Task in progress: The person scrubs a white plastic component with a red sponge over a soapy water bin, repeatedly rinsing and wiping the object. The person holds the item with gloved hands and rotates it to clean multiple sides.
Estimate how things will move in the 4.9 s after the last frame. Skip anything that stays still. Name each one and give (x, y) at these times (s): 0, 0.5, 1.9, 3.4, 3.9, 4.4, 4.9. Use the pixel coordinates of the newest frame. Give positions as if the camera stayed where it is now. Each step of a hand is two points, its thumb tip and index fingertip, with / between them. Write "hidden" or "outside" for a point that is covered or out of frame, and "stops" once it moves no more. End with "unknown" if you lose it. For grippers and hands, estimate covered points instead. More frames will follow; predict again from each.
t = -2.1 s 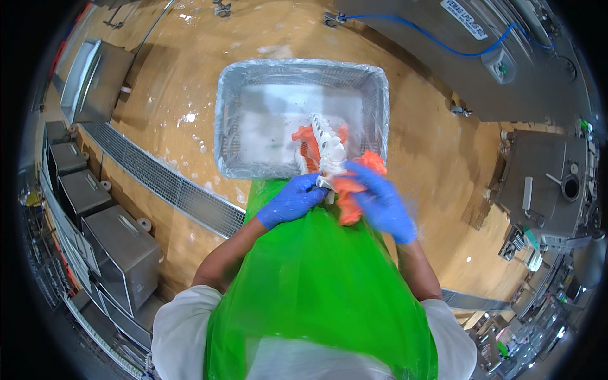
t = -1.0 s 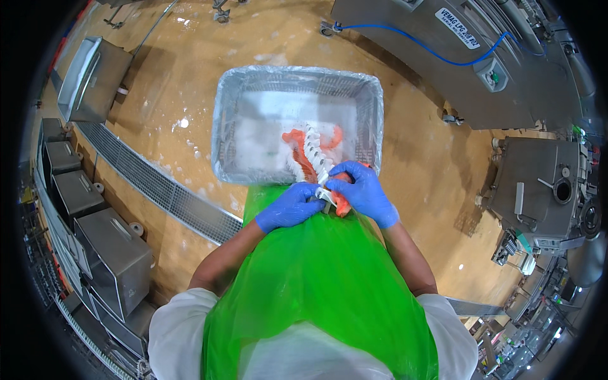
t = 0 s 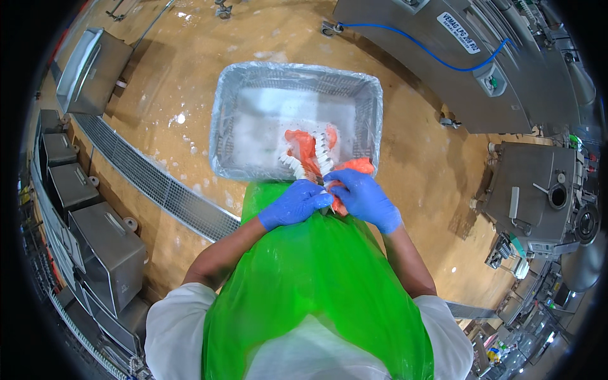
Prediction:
white segmented plastic conveyor chain: (323, 158) (327, 158) (330, 154) (317, 154) (315, 145) (297, 126) (317, 147)
orange-red cleaning cloth: (348, 175) (338, 186) (347, 191) (335, 176) (325, 171) (315, 154) (363, 152)
left hand: (331, 199)/(325, 207) (325, 199)/(325, 201) (328, 203)/(339, 188) (324, 210)/(323, 204) (310, 184)/(313, 176) (289, 153)/(295, 145) (314, 176)/(321, 175)
right hand: (332, 185)/(332, 185) (343, 170)/(342, 170) (354, 198)/(339, 173) (329, 196)/(332, 188) (323, 189)/(330, 160) (308, 188)/(317, 182) (370, 147)/(366, 143)

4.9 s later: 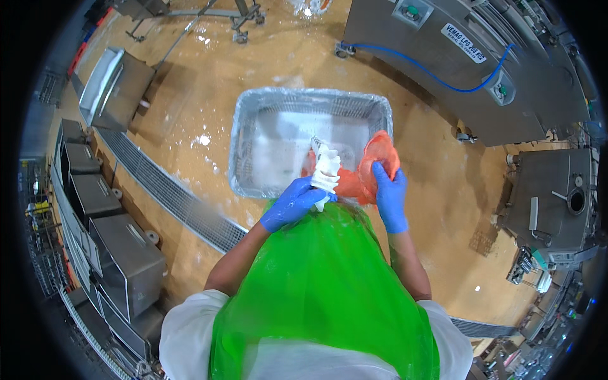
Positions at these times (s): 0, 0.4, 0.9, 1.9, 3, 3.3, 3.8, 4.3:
orange-red cleaning cloth: (371, 169) (335, 200) (330, 205) (337, 193) (345, 190) (347, 197) (347, 194) (352, 193)
left hand: (323, 193)/(331, 192) (326, 210)/(331, 191) (336, 226)/(343, 212) (325, 211)/(335, 208) (313, 206)/(320, 203) (316, 205)/(327, 203) (320, 209)/(330, 204) (320, 210)/(330, 205)
right hand: (376, 164)/(373, 160) (342, 220)/(329, 201) (340, 228)/(315, 203) (337, 212)/(327, 201) (342, 214)/(334, 212) (342, 220)/(334, 218) (335, 219)/(327, 215) (341, 216)/(333, 215)

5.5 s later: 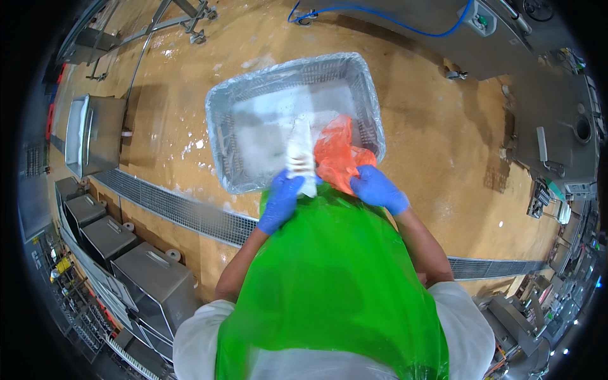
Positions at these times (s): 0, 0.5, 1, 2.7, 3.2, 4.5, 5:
white segmented plastic conveyor chain: (301, 157) (294, 112) (293, 138) (305, 137) (318, 136) (324, 155) (328, 141)
orange-red cleaning cloth: (339, 159) (338, 131) (335, 142) (328, 147) (344, 147) (350, 162) (344, 152)
left hand: (297, 176)/(303, 168) (295, 130)/(291, 132) (318, 119)/(314, 118) (321, 179)/(322, 171) (323, 178)/(325, 171) (328, 194)/(328, 182) (326, 177)/(341, 178)
right hand: (343, 178)/(343, 178) (349, 123)/(352, 130) (338, 129)/(342, 136) (333, 179)/(305, 175) (363, 165)/(346, 156) (352, 198)/(337, 191) (343, 166)/(330, 171)

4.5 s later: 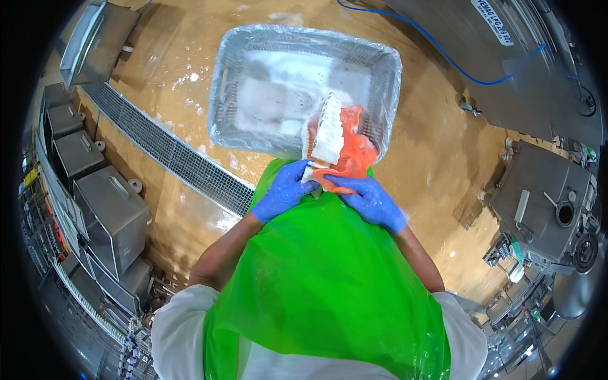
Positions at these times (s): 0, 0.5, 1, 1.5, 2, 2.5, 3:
white segmented plastic conveyor chain: (328, 141) (338, 129) (314, 140) (326, 140) (333, 142) (330, 143) (330, 146)
orange-red cleaning cloth: (352, 159) (352, 148) (350, 154) (371, 155) (363, 155) (359, 154) (357, 160)
left hand: (318, 182)/(321, 169) (324, 166)/(336, 170) (312, 180)/(325, 169) (317, 176)/(332, 171) (316, 188)/(331, 180) (325, 188)/(336, 177) (322, 191)/(330, 181)
right hand: (342, 196)/(329, 183) (347, 163)/(330, 161) (363, 187)/(351, 181) (396, 156)/(376, 154) (380, 178)/(366, 165) (368, 183)/(354, 159) (349, 200)/(323, 178)

